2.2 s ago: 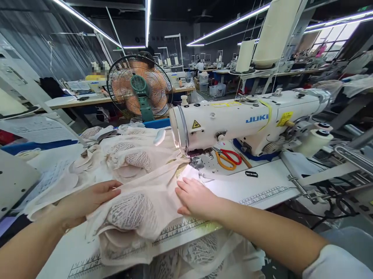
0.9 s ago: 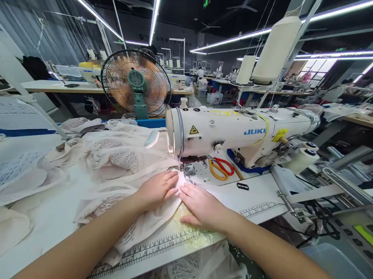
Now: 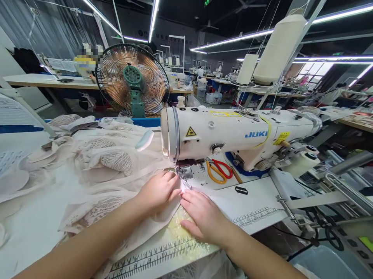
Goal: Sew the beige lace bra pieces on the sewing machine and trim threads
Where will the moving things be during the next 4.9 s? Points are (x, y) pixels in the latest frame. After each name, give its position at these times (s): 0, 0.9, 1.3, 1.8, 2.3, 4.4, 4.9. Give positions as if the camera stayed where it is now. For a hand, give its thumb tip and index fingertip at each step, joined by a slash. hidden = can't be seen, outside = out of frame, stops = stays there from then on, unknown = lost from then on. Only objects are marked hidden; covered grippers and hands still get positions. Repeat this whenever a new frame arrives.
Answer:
beige lace bra: (117, 221) (113, 218) (111, 216) (114, 212) (111, 212) (118, 154) (118, 154)
left hand: (178, 188)/(177, 182) (176, 190)/(177, 181) (176, 190)/(177, 181) (175, 183)/(176, 177) (175, 197)/(182, 193) outside outside
right hand: (180, 224)/(179, 204) (181, 223)/(179, 207) (181, 222)/(179, 207) (181, 220)/(179, 206) (182, 220)/(180, 205) outside outside

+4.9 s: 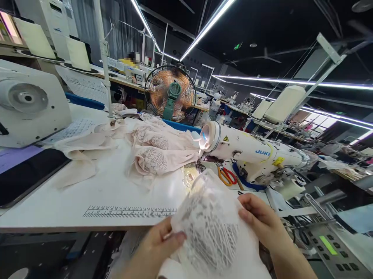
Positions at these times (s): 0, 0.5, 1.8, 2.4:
beige lace bra: (210, 232) (148, 174) (151, 164) (156, 163)
right hand: (237, 214)/(232, 213) (199, 177)/(196, 175) (205, 190)/(200, 188) (203, 186)/(198, 184)

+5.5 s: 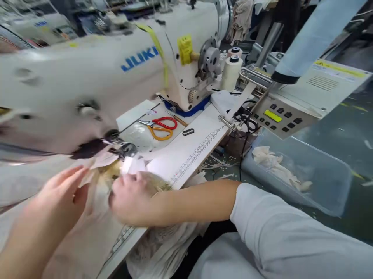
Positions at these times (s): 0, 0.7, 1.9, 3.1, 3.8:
beige lace bra: (79, 229) (66, 250) (46, 249) (45, 239) (35, 240)
right hand: (117, 202)/(120, 200) (114, 211)/(115, 206) (133, 193)/(131, 189) (135, 191)/(133, 187) (134, 189)/(133, 187)

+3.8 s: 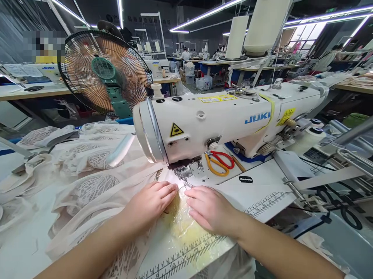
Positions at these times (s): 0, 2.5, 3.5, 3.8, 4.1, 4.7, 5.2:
beige lace bra: (111, 213) (89, 164) stops
beige lace bra: hidden outside (76, 232) (75, 234) (77, 232) (76, 226) (74, 225)
right hand: (190, 211)/(186, 206) outside (179, 216)/(174, 201) (193, 240)/(184, 223) (183, 229)/(176, 213) (176, 226)/(172, 208) (174, 229)/(168, 215)

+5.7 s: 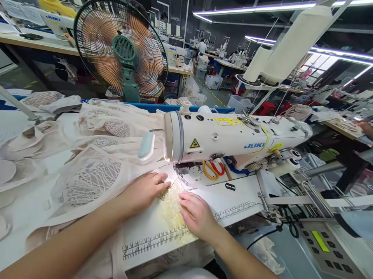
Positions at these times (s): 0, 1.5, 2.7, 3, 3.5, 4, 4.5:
beige lace bra: (96, 194) (88, 208) (117, 203) (103, 205) (102, 197) stops
left hand: (157, 188)/(170, 186) (71, 202)/(85, 193) (167, 157)/(163, 154) (165, 186)/(170, 180) (170, 188)/(171, 183) (171, 191)/(172, 186) (173, 183)/(175, 176)
right hand: (183, 210)/(176, 205) outside (150, 224)/(150, 206) (157, 222)/(158, 206) (173, 210)/(170, 200) (176, 207)/(170, 205) (181, 199)/(174, 197)

